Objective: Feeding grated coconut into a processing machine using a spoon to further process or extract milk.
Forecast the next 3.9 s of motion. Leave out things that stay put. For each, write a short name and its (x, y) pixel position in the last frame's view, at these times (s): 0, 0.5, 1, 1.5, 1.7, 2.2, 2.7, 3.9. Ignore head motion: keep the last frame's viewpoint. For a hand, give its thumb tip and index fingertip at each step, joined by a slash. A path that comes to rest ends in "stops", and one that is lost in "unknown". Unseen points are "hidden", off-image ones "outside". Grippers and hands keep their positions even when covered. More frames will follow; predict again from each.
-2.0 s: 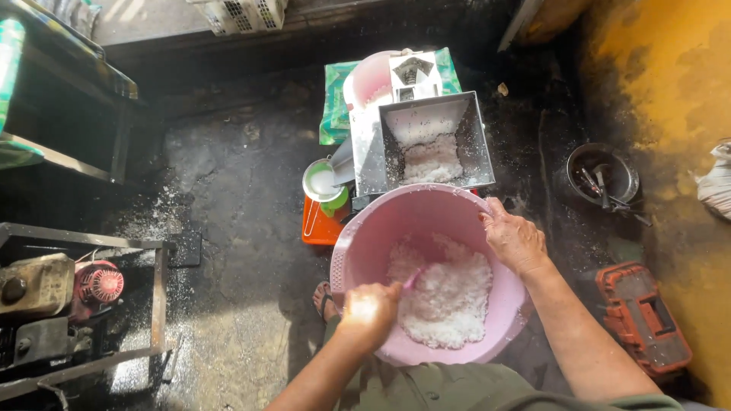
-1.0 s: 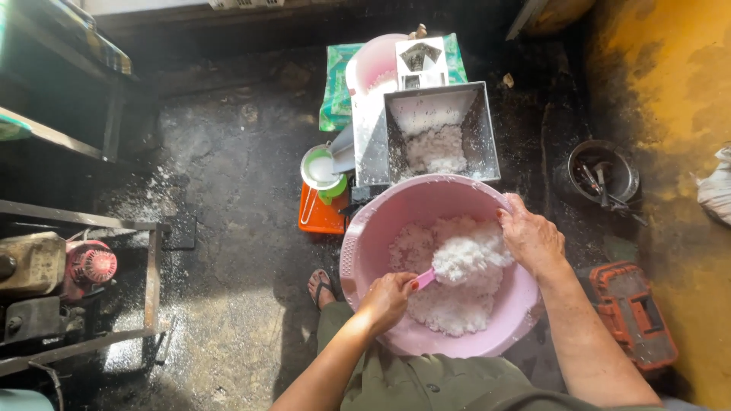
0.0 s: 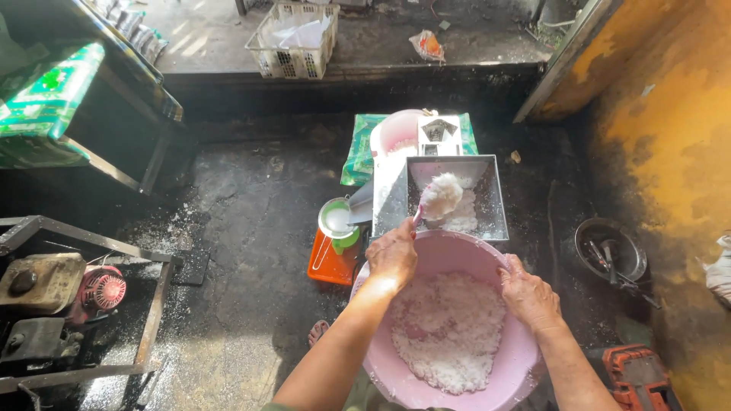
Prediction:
large pink plastic basin: (448, 323) (451, 322) (447, 307) (457, 316) (456, 326) (454, 327) (449, 324) (452, 322)
pink plastic spoon: (425, 208) (421, 251) (445, 331) (438, 308) (420, 252) (428, 215) (395, 297) (435, 295)
left hand: (411, 234)/(415, 227) (389, 280)/(396, 265) (427, 334)/(426, 336) (406, 314)/(415, 320) (390, 266)/(401, 268) (402, 255)/(407, 239) (377, 328)/(381, 306) (409, 311)/(421, 317)
right hand: (504, 269)/(507, 260) (505, 275)/(508, 268) (508, 270)/(509, 267) (520, 277)/(522, 274) (518, 280)/(518, 272) (516, 281)/(515, 271) (511, 277)/(514, 269) (516, 277)/(520, 273)

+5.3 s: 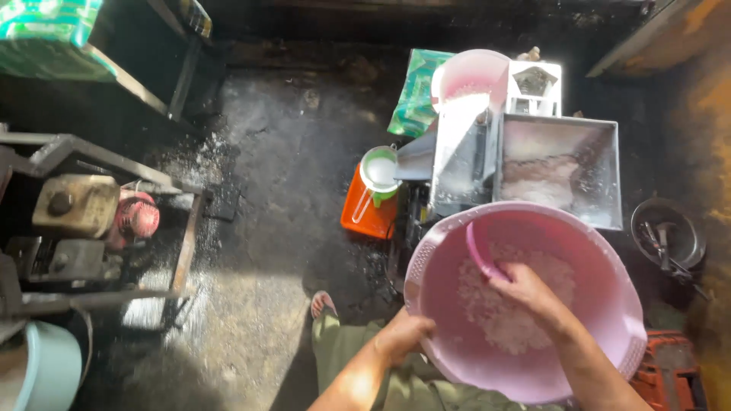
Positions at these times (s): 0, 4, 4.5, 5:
large pink plastic basin: (522, 303) hidden outside outside
pink plastic spoon: (481, 258) hidden (414, 5) (358, 52)

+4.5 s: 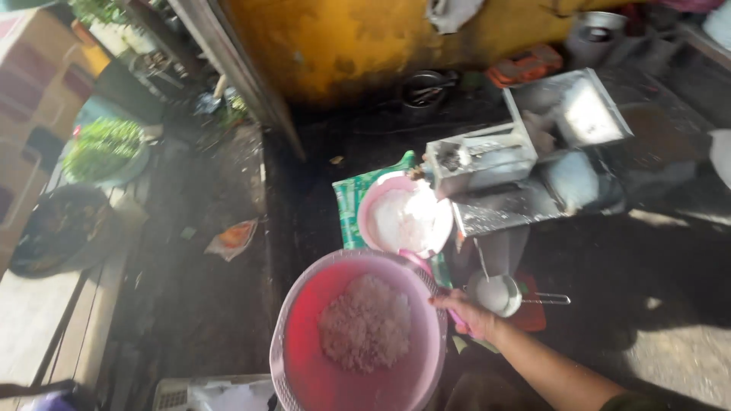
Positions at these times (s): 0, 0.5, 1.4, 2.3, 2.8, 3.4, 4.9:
large pink plastic basin: (359, 337) (430, 356) (608, 50) (599, 78) (594, 85) (372, 149) hidden
pink plastic spoon: (431, 281) (503, 328) (624, 232) (585, 120) (562, 115) (535, 110) (558, 138)
left hand: (323, 401)/(315, 377) (395, 375)/(380, 347) (515, 64)/(510, 47) (511, 72)/(520, 52) (513, 83)/(517, 59) (384, 197)/(374, 193) unknown
right hand: (430, 301)/(426, 290) (499, 361)/(501, 352) (624, 257)/(614, 249) (583, 136)/(583, 128) (576, 146)/(574, 133) (559, 115)/(555, 123) (568, 138)/(566, 150)

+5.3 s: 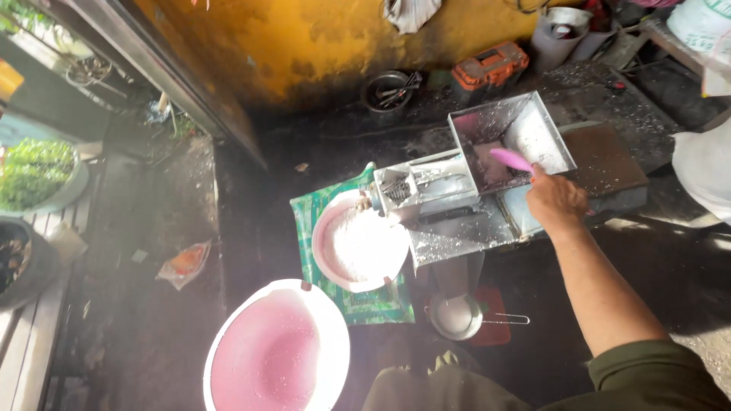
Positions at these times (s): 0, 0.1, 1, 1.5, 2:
pink plastic spoon: (517, 162) (525, 160) outside outside outside
right hand: (539, 175)/(532, 171) (546, 186)/(538, 174) outside outside outside

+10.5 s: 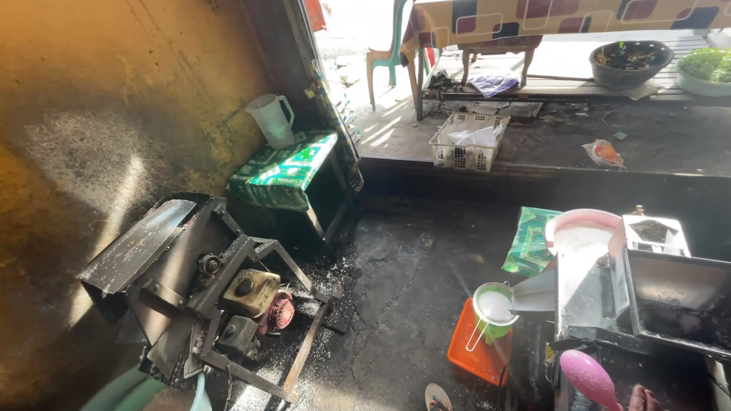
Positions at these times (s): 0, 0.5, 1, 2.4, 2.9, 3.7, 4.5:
large pink plastic basin: hidden hidden outside (355, 397) (354, 402) (367, 402) (363, 406)

